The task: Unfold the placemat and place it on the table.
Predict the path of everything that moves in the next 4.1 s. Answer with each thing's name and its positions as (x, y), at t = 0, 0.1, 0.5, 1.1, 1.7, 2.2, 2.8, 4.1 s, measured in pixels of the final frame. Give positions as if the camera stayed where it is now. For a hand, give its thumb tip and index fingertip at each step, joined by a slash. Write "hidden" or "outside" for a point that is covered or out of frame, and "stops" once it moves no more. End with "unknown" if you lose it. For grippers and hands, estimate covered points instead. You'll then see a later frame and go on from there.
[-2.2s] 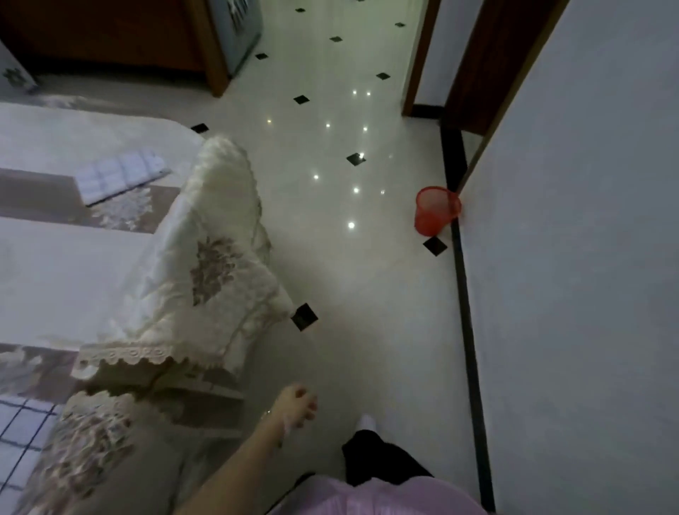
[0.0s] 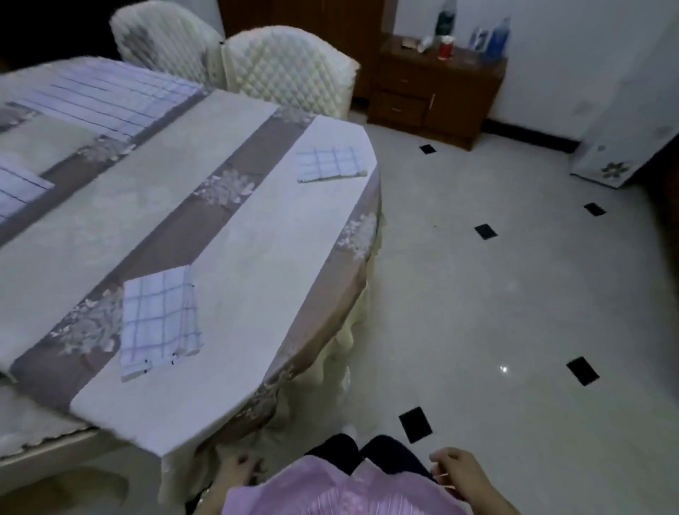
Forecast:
white checkered placemat: (159, 321) (159, 321) (159, 321) (159, 321) (165, 309) (229, 267) (242, 233) (264, 261)
right hand: (440, 464)/(432, 470) (444, 444)/(438, 452) (386, 312)/(389, 320) (201, 263)/(191, 258) (188, 268)/(190, 266) (250, 232)/(239, 231) (251, 226)/(239, 234) (273, 190)/(264, 197)

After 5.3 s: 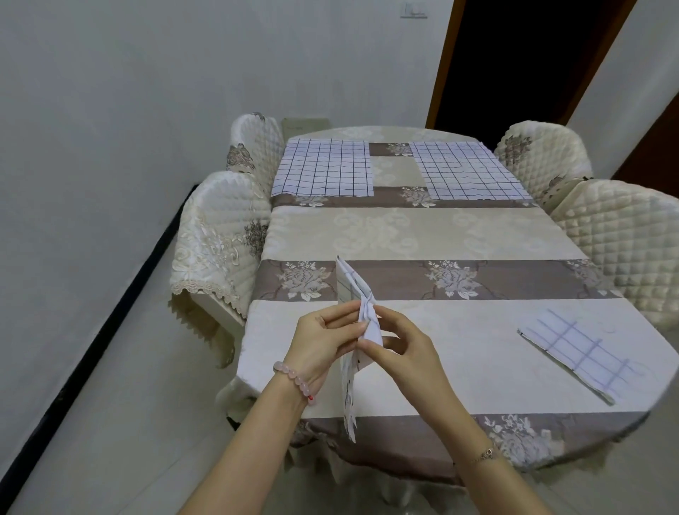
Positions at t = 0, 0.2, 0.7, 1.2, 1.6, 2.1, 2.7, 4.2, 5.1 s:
white checkered placemat: (359, 324) (362, 327) (361, 340) (352, 364) (357, 370) (373, 379) (357, 374) outside (47, 398)
left hand: (367, 325)/(366, 301) (371, 328)/(371, 300) (274, 279)/(275, 271) (270, 300)/(270, 294) (365, 340)/(355, 315) (360, 323)/(372, 318) (273, 275)/(268, 266) outside outside
right hand: (359, 339)/(368, 303) (367, 331)/(365, 309) (444, 294)/(437, 305) (434, 348)/(431, 346) (425, 363)/(420, 363) (448, 347)/(440, 348) (480, 298)/(481, 304) (279, 407)/(287, 417) (118, 300)/(110, 300)

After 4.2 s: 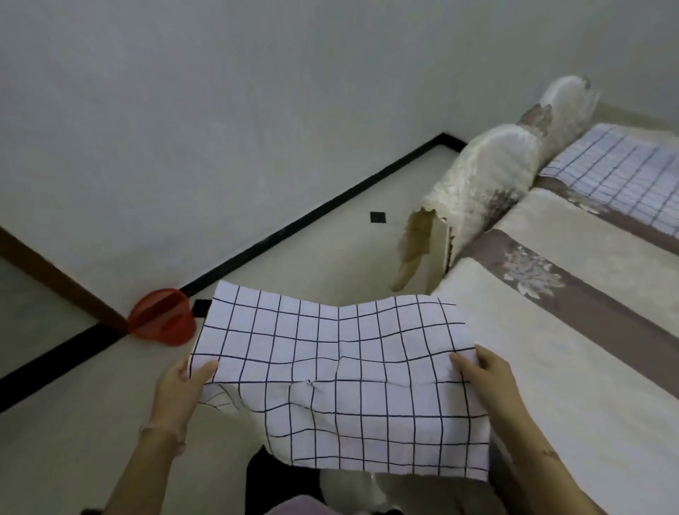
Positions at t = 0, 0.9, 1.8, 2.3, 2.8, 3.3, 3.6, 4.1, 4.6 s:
white checkered placemat: (339, 382) (303, 223) (518, 141) (579, 241) (543, 281) (547, 287) (549, 281) (553, 285) (553, 285)
left hand: (218, 363)/(218, 355) (238, 177)/(239, 177) (550, 47)/(551, 46) (655, 160)/(668, 163) (616, 222)/(628, 224) (612, 225)/(622, 223) (607, 224)/(622, 228) (577, 229)/(624, 243) (586, 230)/(613, 242)
right hand: (452, 356)/(455, 369) (379, 190)/(375, 186) (640, 150)/(678, 147) (605, 272)/(601, 288) (553, 329)/(539, 321) (556, 335)/(540, 336) (549, 314)/(559, 329) (499, 273)/(525, 294) (481, 275)/(489, 283)

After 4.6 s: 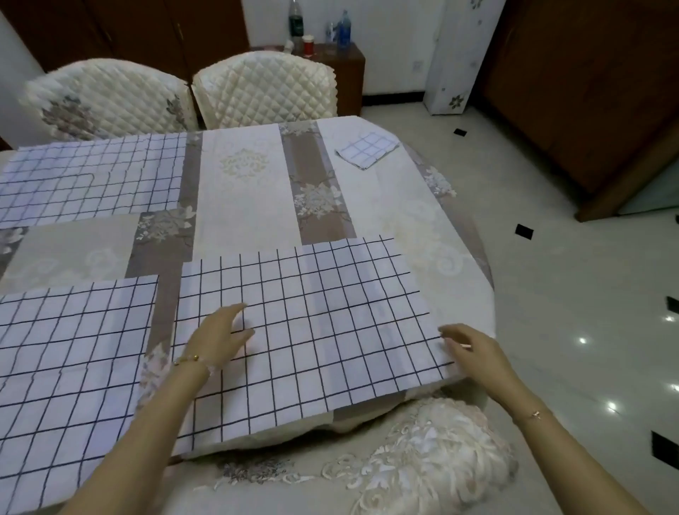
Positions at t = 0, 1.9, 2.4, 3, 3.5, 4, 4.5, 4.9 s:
white checkered placemat: (367, 149) (367, 149) (367, 149) (367, 149) (367, 149) (370, 142) (384, 116) (396, 118)

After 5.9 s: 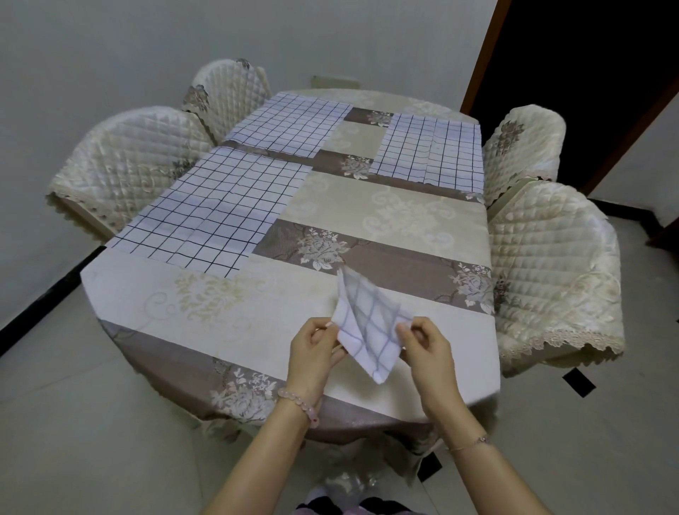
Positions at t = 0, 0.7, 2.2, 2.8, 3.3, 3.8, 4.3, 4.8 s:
white checkered placemat: (370, 324) (410, 369) (366, 353) (361, 352) (366, 357) (389, 361) (394, 358) (388, 365)
left hand: (336, 325)/(341, 326) (375, 331)/(358, 305) (357, 314)/(367, 321) (271, 329)/(271, 345) (273, 331)/(278, 338) (312, 321)/(310, 318) (338, 330)/(334, 336) (356, 328)/(343, 336)
right hand: (397, 326)/(395, 335) (447, 327)/(448, 323) (372, 329)/(369, 317) (444, 321)/(444, 339) (439, 309)/(443, 326) (454, 301)/(450, 310) (409, 304)/(407, 303) (372, 320)/(379, 326)

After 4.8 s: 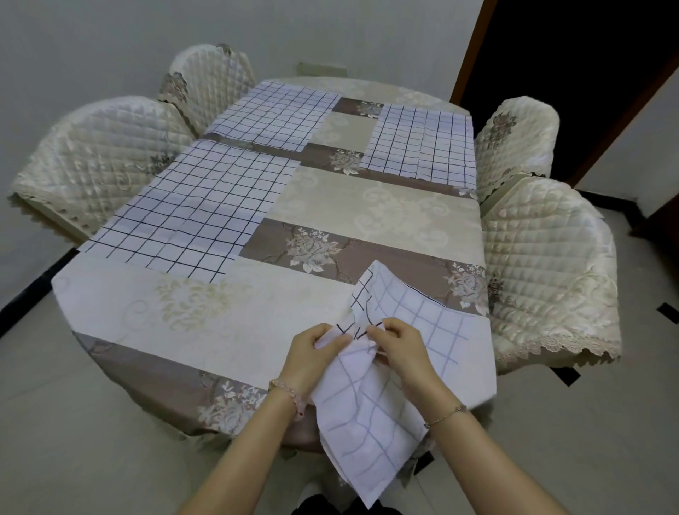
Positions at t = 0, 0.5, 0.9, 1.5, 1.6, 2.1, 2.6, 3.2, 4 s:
white checkered placemat: (384, 377) (338, 338) (331, 359) (393, 394) (431, 421) outside outside outside (599, 195)
left hand: (350, 338)/(337, 348) (195, 312)/(198, 328) (199, 373)/(200, 369) (288, 331)/(289, 342) (328, 339)/(330, 350) (559, 472)/(561, 480) outside outside (567, 239)/(591, 234)
right hand: (367, 329)/(374, 335) (456, 321)/(451, 321) (451, 353)/(448, 355) (561, 435)/(553, 439) (621, 495)/(611, 494) outside outside outside (584, 109)/(581, 117)

